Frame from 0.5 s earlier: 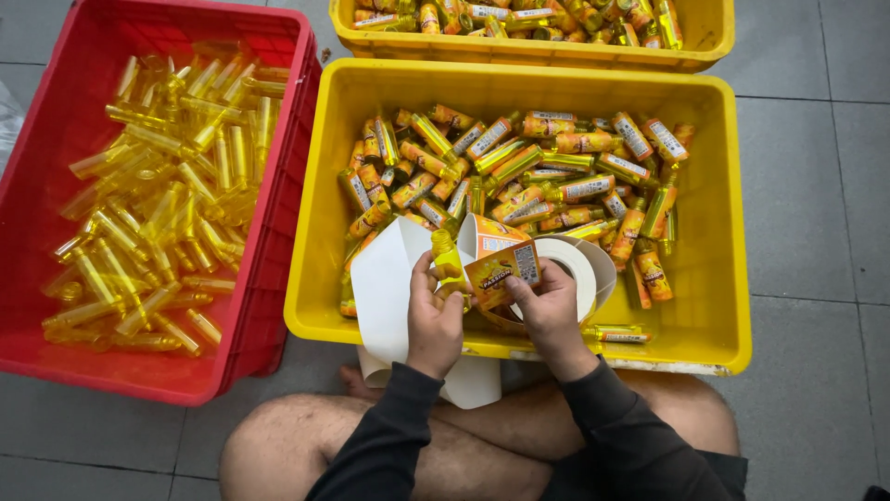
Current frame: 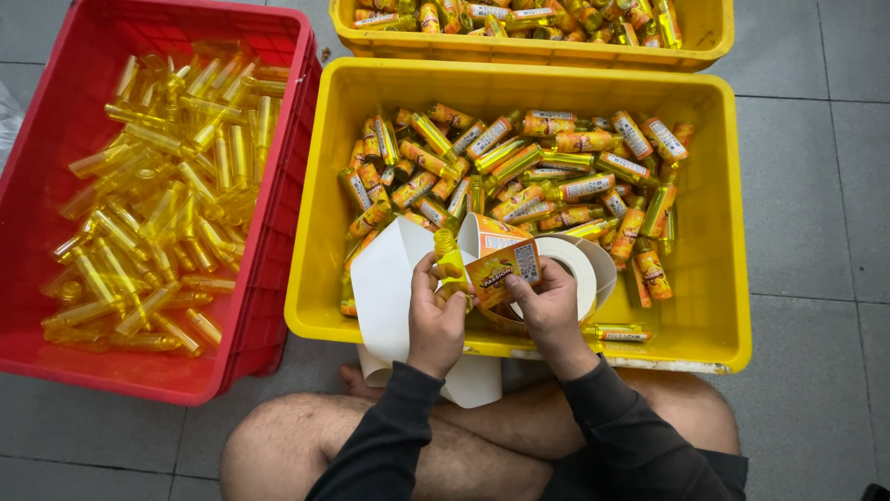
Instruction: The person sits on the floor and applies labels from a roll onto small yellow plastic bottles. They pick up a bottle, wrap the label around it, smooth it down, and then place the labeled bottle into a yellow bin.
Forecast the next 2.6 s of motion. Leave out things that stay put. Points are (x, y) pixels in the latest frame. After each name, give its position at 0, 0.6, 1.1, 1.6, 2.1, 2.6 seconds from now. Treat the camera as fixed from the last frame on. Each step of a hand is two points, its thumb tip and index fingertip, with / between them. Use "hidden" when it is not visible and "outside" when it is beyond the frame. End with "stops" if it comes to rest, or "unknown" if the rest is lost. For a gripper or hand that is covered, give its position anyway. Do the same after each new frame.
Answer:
left hand: (459, 298)/(439, 252) (461, 298)/(439, 253) (464, 301)/(440, 252) (446, 272)/(457, 263) (445, 275)/(446, 253) (441, 278)/(438, 252)

